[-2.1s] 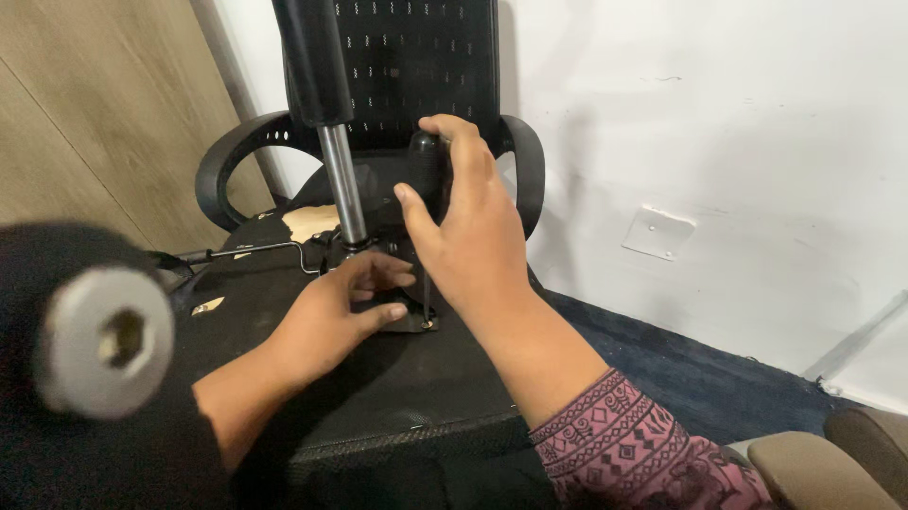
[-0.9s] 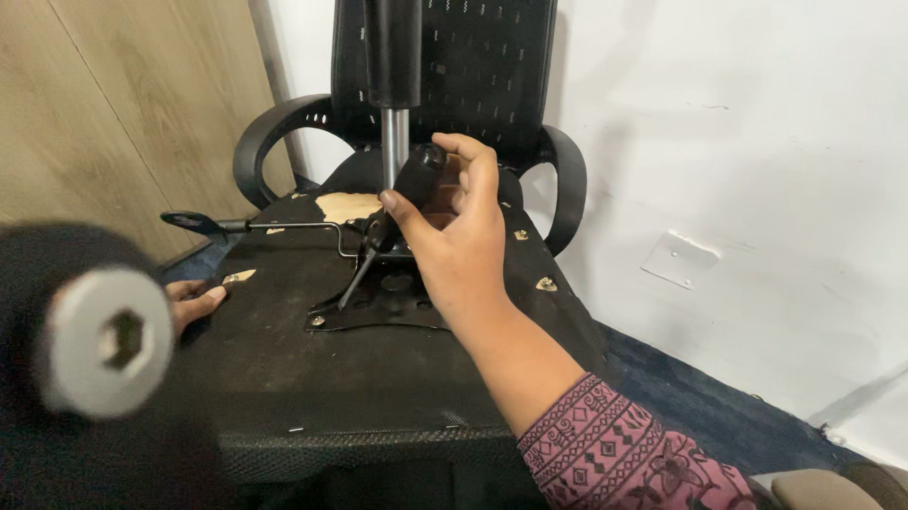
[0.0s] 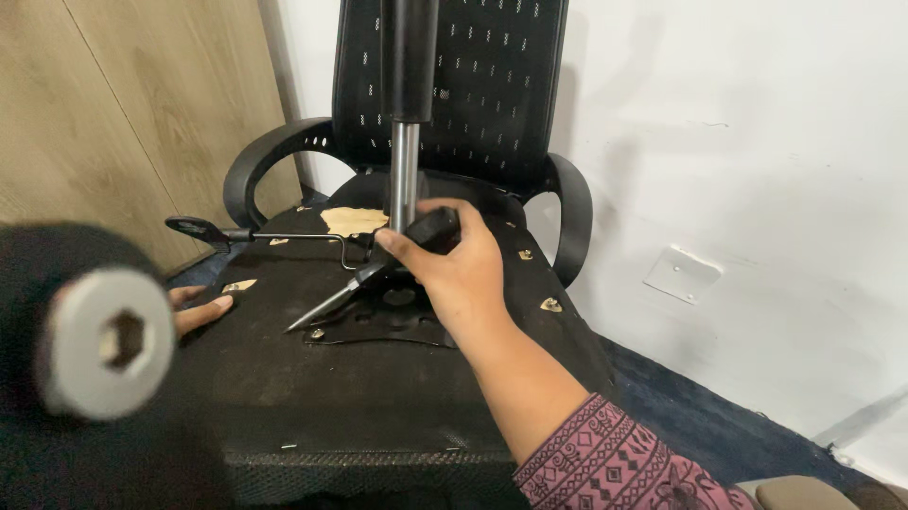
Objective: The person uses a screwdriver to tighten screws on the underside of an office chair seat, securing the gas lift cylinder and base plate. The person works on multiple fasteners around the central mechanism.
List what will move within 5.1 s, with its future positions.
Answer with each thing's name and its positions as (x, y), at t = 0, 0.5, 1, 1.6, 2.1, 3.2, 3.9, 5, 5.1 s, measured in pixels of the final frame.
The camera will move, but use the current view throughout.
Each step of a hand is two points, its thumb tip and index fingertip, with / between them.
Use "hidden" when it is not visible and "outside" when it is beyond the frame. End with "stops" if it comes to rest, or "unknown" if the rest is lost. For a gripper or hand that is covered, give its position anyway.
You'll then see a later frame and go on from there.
black-handled screwdriver: (380, 266) (371, 297) (355, 315) (303, 309) (298, 299) (293, 284) (297, 247) (329, 213) (339, 207)
chair seat with gas lift and base: (402, 266) (402, 266) (402, 266) (406, 260) (398, 254) (384, 247) (367, 257) stops
black mesh-back office chair: (437, 139) (437, 139) (437, 139) (441, 126) (437, 118) (412, 117) (359, 119) stops
left hand: (185, 329)/(167, 315) (228, 310)/(210, 287) (304, 324)/(309, 308) (243, 297)/(248, 284) (228, 293)/(237, 282) (230, 284)/(241, 281) (235, 260)/(244, 255) (266, 285)/(244, 291) (275, 297)/(253, 301)
right hand: (383, 237)/(417, 214) (405, 317)/(416, 287) (498, 204)/(519, 187) (559, 258)/(604, 213) (571, 255)/(619, 208) (569, 256)/(616, 207) (556, 269)/(592, 249) (316, 202)/(330, 198) (328, 201)/(342, 199)

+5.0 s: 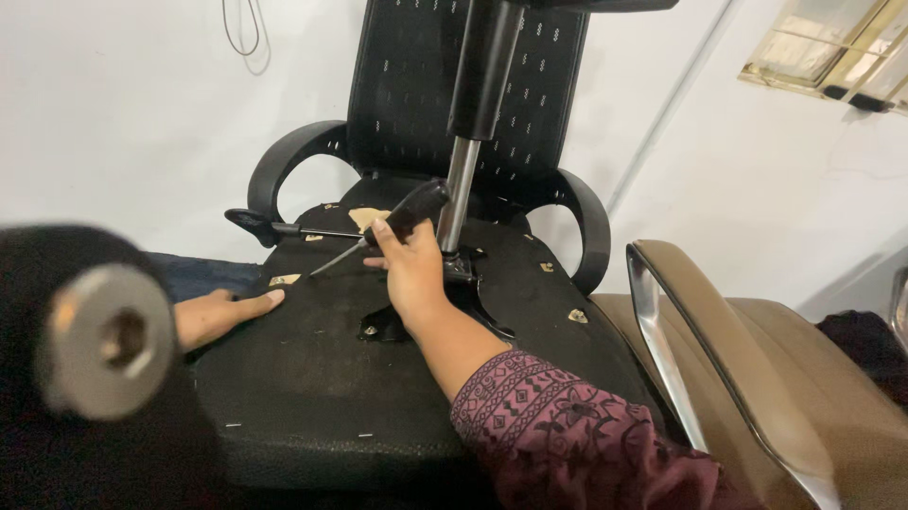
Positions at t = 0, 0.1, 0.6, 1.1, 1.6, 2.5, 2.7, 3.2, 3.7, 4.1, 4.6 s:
black-handled screwdriver: (386, 229) (391, 224) (357, 209) (307, 199) (295, 199) (315, 200) (308, 201) (303, 200) (292, 200) stops
left hand: (280, 301)/(241, 309) (288, 314)/(250, 319) (290, 333)/(264, 332) (276, 285)/(287, 273) (283, 286)/(286, 280) (290, 283)/(300, 283) (291, 286)/(298, 287) (227, 205)/(228, 198) (282, 194)/(293, 176) (278, 191)/(282, 166) (280, 196)/(284, 168)
right hand: (378, 219)/(383, 215) (385, 218)/(391, 216) (343, 207)/(350, 199) (298, 193)/(306, 171) (278, 210)/(300, 176) (295, 213)/(323, 205) (297, 211)/(313, 200) (307, 212)/(296, 195) (303, 225)/(297, 218) (289, 258)/(291, 238) (291, 261)/(295, 252)

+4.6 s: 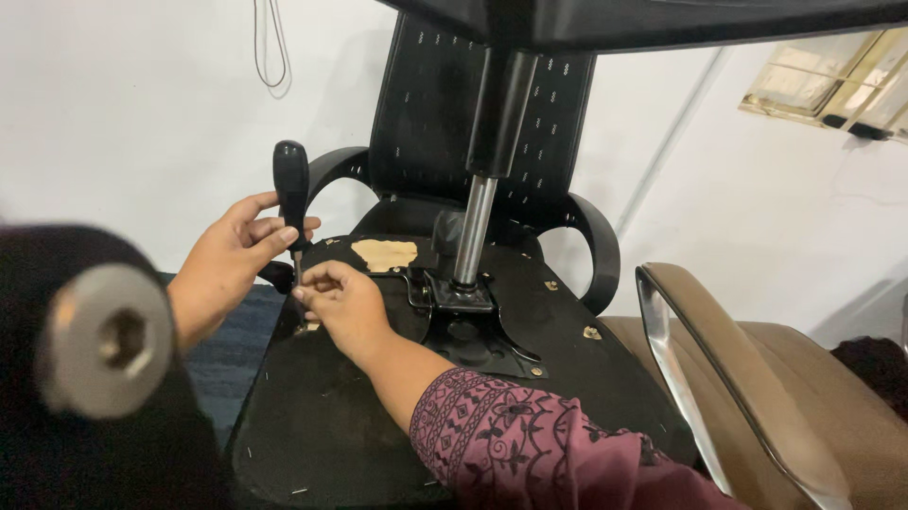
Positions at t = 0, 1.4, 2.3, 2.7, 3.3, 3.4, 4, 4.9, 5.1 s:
black-handled screwdriver: (295, 231) (281, 235) (317, 235) (319, 233) (342, 228) (339, 226) (342, 236) (392, 286) (384, 284)
left hand: (291, 231)/(293, 202) (297, 252)/(277, 236) (283, 283)/(284, 266) (280, 278)/(279, 265) (350, 259)/(339, 250) (350, 257)/(339, 249) (352, 263)/(327, 259) (368, 312)/(362, 294) (355, 303)/(350, 292)
right hand: (298, 294)/(302, 284) (287, 315)/(283, 303) (294, 311)/(294, 303) (297, 309)/(297, 302) (354, 319)/(349, 302) (383, 314)/(386, 303) (576, 308)/(599, 332) (604, 345)/(587, 322) (568, 329)/(618, 339)

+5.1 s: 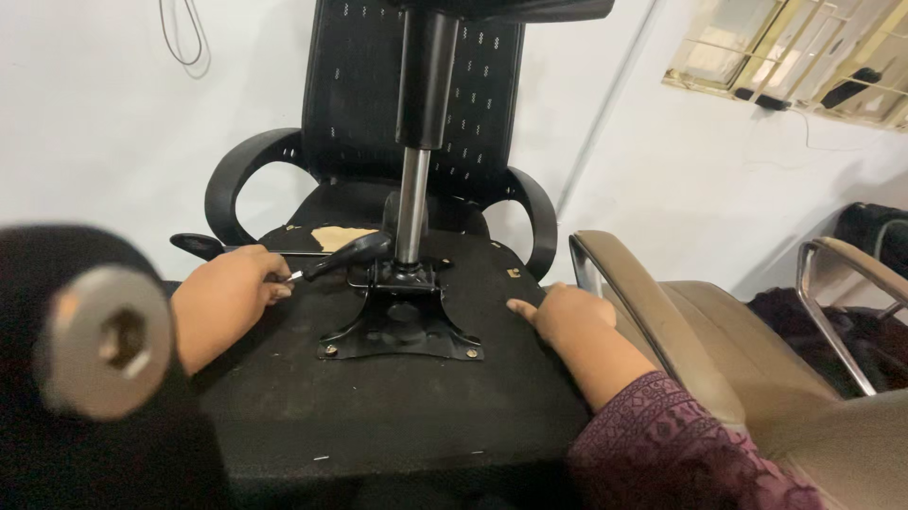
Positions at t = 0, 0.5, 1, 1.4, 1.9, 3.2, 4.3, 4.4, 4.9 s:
black-handled screwdriver: (319, 268) (246, 203) (232, 202) (255, 209) (233, 207) (233, 213) (229, 223) (226, 227) (234, 225)
left hand: (288, 289)/(283, 278) (244, 238)/(249, 230) (250, 248)/(225, 224) (241, 213)/(223, 197) (244, 219)/(216, 174) (225, 211)/(244, 206) (252, 236)/(227, 221) (254, 239)/(224, 223) (229, 230)/(242, 225)
right hand: (510, 306)/(560, 314) (299, 279)/(306, 273) (242, 285)/(245, 281) (243, 290)/(250, 280) (246, 285)/(248, 280) (241, 293)/(241, 287) (240, 294)/(244, 293) (236, 296)/(242, 294) (245, 294)/(245, 292)

